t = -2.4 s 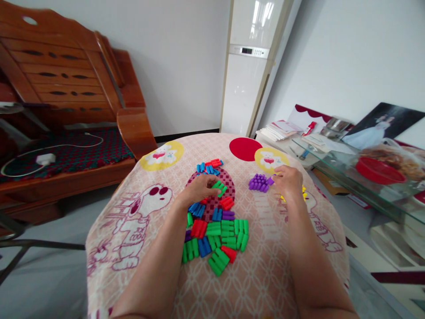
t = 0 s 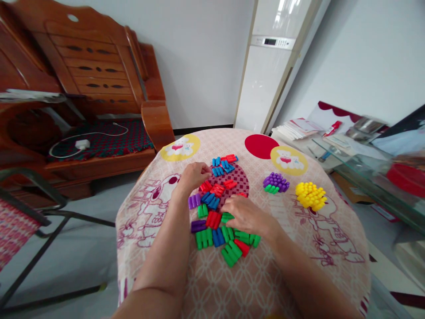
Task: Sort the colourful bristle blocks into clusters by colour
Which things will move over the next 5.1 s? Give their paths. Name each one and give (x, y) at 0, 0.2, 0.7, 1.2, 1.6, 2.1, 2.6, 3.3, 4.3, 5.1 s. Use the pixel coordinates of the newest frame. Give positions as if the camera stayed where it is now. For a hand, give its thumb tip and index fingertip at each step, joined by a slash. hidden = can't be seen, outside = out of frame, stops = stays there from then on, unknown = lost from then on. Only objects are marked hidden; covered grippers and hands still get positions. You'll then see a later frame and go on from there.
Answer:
small green bristle block: (272, 190) (272, 190) (272, 190) (269, 189) (257, 183) (233, 177) stops
green bristle block: (227, 217) (230, 200) (232, 197) stops
purple bristle block: (195, 202) (195, 202) (195, 202) (195, 202) (195, 202) (195, 202) (191, 203) (188, 207) (258, 200) (259, 197)
left hand: (209, 175)/(210, 174) (209, 175)/(209, 174) (204, 182)/(203, 179) (201, 184)/(202, 181) (200, 182)/(201, 183) (196, 180)/(196, 184) (198, 203)/(200, 189) (197, 204)/(205, 179) (253, 198)/(260, 184) (254, 200)/(260, 187)
right hand: (226, 224)/(223, 216) (233, 199)/(229, 200) (233, 195)/(230, 192) (276, 186)/(273, 186) (261, 185)/(260, 184) (249, 198)/(247, 197) (260, 199)/(255, 198) (261, 200)/(255, 198) (256, 202)/(253, 200) (266, 197)/(261, 195)

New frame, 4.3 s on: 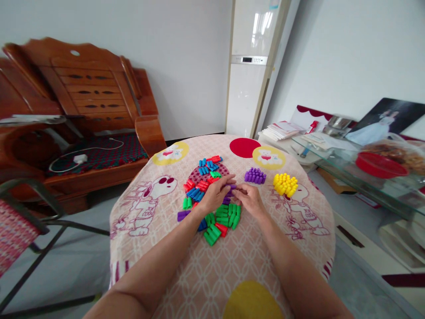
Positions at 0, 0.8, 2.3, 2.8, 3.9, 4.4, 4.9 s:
green bristle block: (215, 191) (215, 191) (215, 191) (215, 191) (249, 199) (280, 202) (288, 205)
purple bristle block: (233, 189) (235, 186) (256, 181) (257, 182) hidden hidden hidden
green bristle block: (222, 211) (222, 211) (222, 211) (222, 211) hidden hidden (236, 210)
left hand: (230, 188)/(236, 176) (231, 190)/(236, 179) (213, 183)/(219, 178) (210, 182)/(216, 177) (246, 197)/(251, 191) (238, 207)/(240, 200) (237, 214)/(240, 210)
right hand: (232, 191)/(231, 191) (241, 186)/(239, 187) (262, 182)/(259, 179) (263, 183)/(258, 179) (252, 203)/(247, 198) (277, 196)/(279, 197) (293, 203)/(288, 200)

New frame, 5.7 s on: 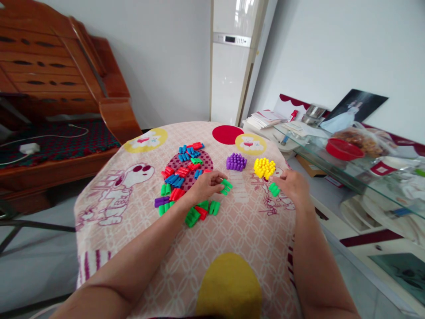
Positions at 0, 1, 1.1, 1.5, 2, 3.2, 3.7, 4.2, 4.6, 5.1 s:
green bristle block: (226, 187) (243, 183) (258, 182) (269, 191) hidden hidden hidden hidden hidden hidden
green bristle block: (201, 203) (201, 203) (201, 203) (201, 203) (201, 195) (277, 185) hidden hidden hidden hidden
wide green bristle block: (192, 217) (192, 217) (192, 217) (192, 217) (192, 217) (192, 217) (192, 217) (193, 212) (225, 187) (226, 192)
red bristle block: (202, 213) (202, 213) (202, 213) (202, 213) (202, 213) (202, 213) (202, 213) (211, 209) (218, 206) (226, 202)
small green bristle block: (166, 190) (166, 190) (166, 190) (166, 190) (166, 190) (166, 190) (166, 190) (166, 190) (166, 190) (204, 182)
left hand: (225, 189)/(227, 181) (231, 191)/(232, 183) (230, 189)/(231, 182) (224, 183)/(224, 179) (200, 192)/(202, 191) (221, 187)/(221, 186) (209, 189)/(211, 188) (172, 163)/(174, 160) (170, 181)/(166, 174) (200, 183)/(207, 169)
right hand: (271, 179)/(277, 184) (249, 181)/(247, 180) (261, 179)/(258, 178) (272, 184)/(269, 186) (256, 178)/(256, 180) (285, 179)/(282, 177) (276, 172)/(275, 173) (200, 224)/(189, 219) (224, 195)/(219, 189) (228, 192)/(220, 189)

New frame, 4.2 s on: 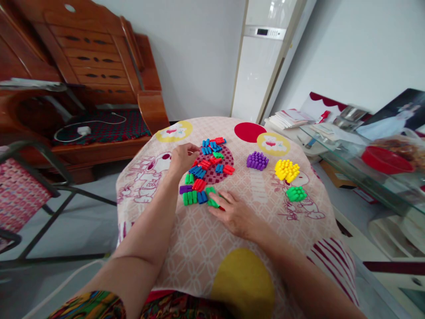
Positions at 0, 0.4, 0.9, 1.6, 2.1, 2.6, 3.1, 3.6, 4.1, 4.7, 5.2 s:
wide green bristle block: (213, 203) (245, 183) (246, 188) (287, 190) (286, 194) hidden hidden hidden hidden hidden hidden
red bristle block: (231, 203) (238, 201) (246, 198) stops
small green bristle block: (211, 191) (211, 191) (211, 191) (211, 191) (211, 191) hidden hidden hidden (220, 190) (257, 195) (294, 193)
small green bristle block: (189, 179) (189, 179) (225, 175) (233, 176) (237, 177) (249, 186) (290, 176) (291, 188) hidden hidden hidden
left hand: (197, 154)/(199, 151) (193, 171)/(189, 164) (222, 176)/(229, 163) (230, 176)/(232, 173) (235, 179)/(237, 174) (248, 191)/(247, 185) (248, 187)/(247, 183) (242, 182)/(243, 180) (218, 189)/(220, 188) (250, 196)/(253, 192) (241, 176)/(241, 174)
right hand: (219, 215)/(209, 209) (243, 192)/(238, 185) (248, 188)/(240, 185) (291, 185)/(290, 188) (281, 180)/(281, 185) (251, 191)/(247, 185) (294, 177)/(290, 174) (298, 184)/(291, 184) (281, 179)/(273, 176) (256, 196)/(256, 199) (301, 200)/(299, 205)

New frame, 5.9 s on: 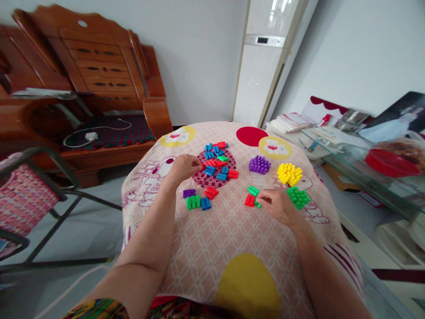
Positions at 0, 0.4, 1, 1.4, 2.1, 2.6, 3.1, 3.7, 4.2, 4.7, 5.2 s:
small green bristle block: (222, 159) (221, 154) (240, 163) (296, 192) (293, 191) hidden hidden hidden hidden hidden hidden
wide green bristle block: (193, 202) (193, 202) (193, 202) (193, 202) (193, 202) (193, 202) (196, 205) (284, 202) (292, 201) hidden hidden
left hand: (199, 167)/(200, 169) (224, 159)/(221, 156) (237, 163)/(238, 161) (294, 209)/(296, 210) (303, 207)/(306, 206) (225, 180)/(226, 183) (196, 202)/(197, 200) (272, 201)/(277, 198) (283, 206)/(288, 203) (279, 198)/(283, 193) (262, 189)/(261, 186)
right hand: (259, 199)/(259, 204) (250, 198)/(248, 201) (317, 176)/(311, 178) (338, 177)/(331, 179) (335, 177)/(326, 180) (331, 177)/(325, 179) (329, 177)/(323, 180) (327, 177)/(321, 179) (327, 177)/(320, 180) (325, 177)/(319, 180) (323, 177)/(317, 180)

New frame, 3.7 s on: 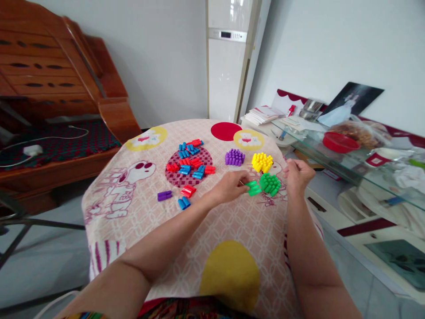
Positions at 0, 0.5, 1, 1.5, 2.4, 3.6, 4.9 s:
small green bristle block: (230, 183) (230, 183) (230, 183) (235, 177) (253, 185) (259, 179) (259, 177)
wide green bristle block: (253, 188) (263, 186) hidden hidden hidden hidden hidden
left hand: (245, 189)/(250, 185) (258, 192)/(262, 189) (253, 186)/(256, 181) (238, 180)/(237, 177) (248, 175)/(252, 174) (254, 183)/(261, 180) (255, 178)/(259, 177)

